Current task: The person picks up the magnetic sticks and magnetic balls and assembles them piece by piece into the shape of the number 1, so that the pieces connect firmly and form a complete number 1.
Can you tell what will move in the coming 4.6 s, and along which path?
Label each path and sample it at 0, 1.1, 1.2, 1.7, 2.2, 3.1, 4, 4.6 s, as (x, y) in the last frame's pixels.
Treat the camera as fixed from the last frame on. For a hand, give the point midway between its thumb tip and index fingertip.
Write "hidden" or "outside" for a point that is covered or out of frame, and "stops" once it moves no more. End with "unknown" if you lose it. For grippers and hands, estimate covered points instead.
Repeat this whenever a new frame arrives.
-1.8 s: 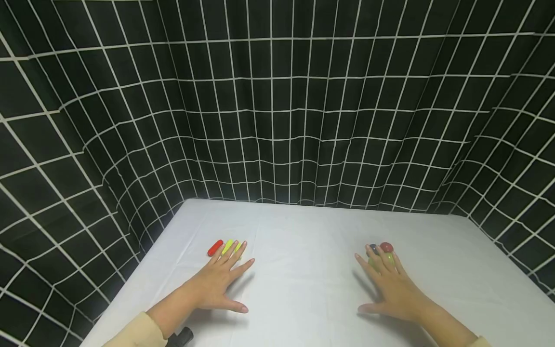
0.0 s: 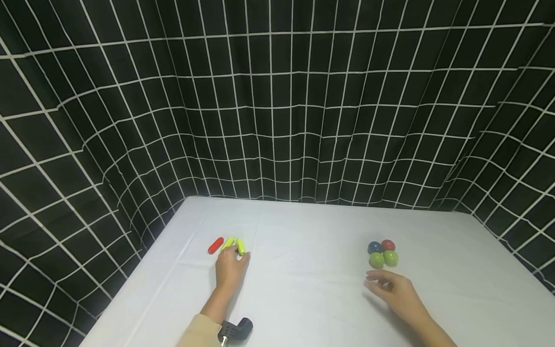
yellow-green magnetic stick: (241, 247) (246, 246) (246, 246) (246, 248) (252, 248) (276, 252) (298, 253) (304, 250)
left hand: (249, 251) (249, 247) (250, 247) (252, 249) (258, 249) (282, 253) (304, 254) (311, 251)

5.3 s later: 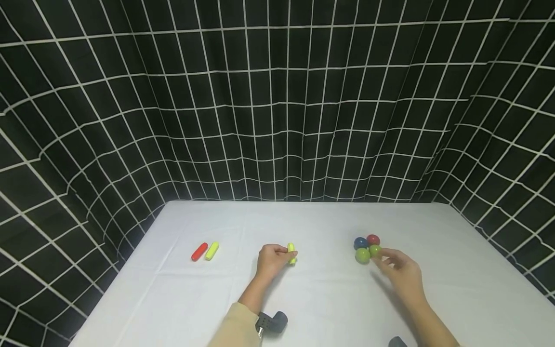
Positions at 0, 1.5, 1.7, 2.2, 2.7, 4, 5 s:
green magnetic ball: (376, 252) (376, 252) (376, 252) (377, 254) (379, 263) (345, 269) (314, 252)
right hand: (383, 255) (385, 250) (385, 251) (387, 253) (389, 260) (353, 268) (321, 251)

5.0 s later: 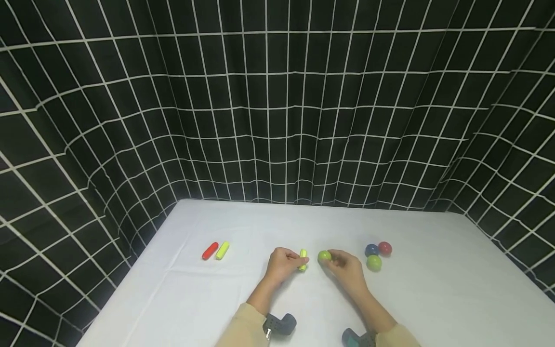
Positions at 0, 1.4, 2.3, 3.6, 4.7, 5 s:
green magnetic ball: (324, 257) (306, 246) stops
right hand: (331, 257) (312, 244) stops

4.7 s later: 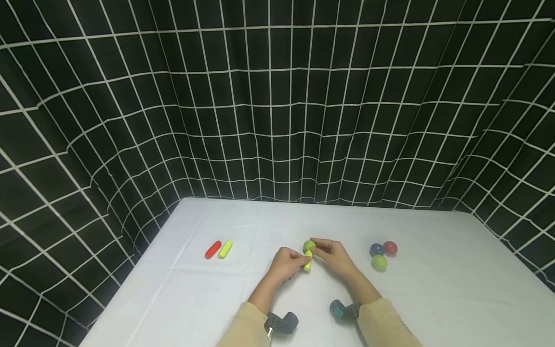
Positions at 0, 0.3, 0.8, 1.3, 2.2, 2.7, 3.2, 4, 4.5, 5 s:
right hand: (315, 244) (316, 244) (323, 248) (327, 255) (336, 269) (347, 277) (358, 282) (371, 278) (386, 274) (392, 267)

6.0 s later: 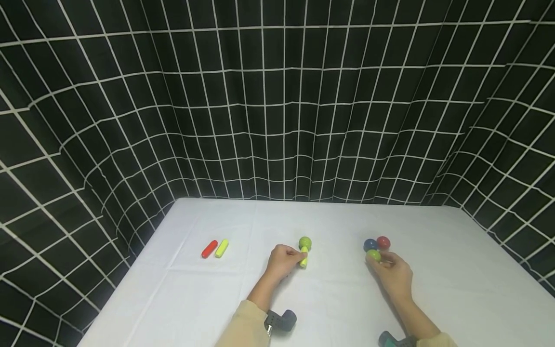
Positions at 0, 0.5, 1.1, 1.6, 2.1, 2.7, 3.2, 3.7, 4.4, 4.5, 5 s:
green magnetic ball: (373, 256) (372, 258) (368, 259) (355, 261) (339, 262) (329, 264) (324, 266) (312, 270) (303, 273) stops
right hand: (381, 255) (380, 256) (376, 259) (362, 260) (346, 262) (334, 265) (329, 267) (318, 271) (309, 275) stops

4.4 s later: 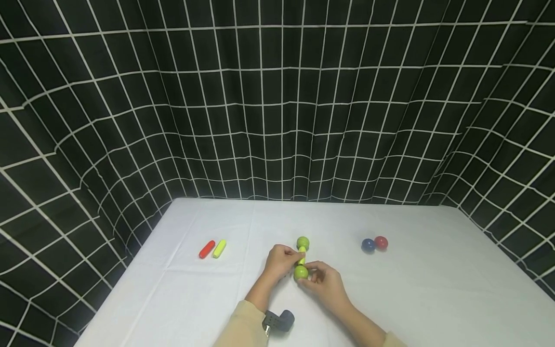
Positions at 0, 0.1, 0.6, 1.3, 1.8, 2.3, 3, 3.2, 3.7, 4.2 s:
left hand: (307, 257) (307, 257) (307, 257) (307, 257) (307, 257) (304, 263) (293, 273) (288, 276) (276, 276) (253, 268)

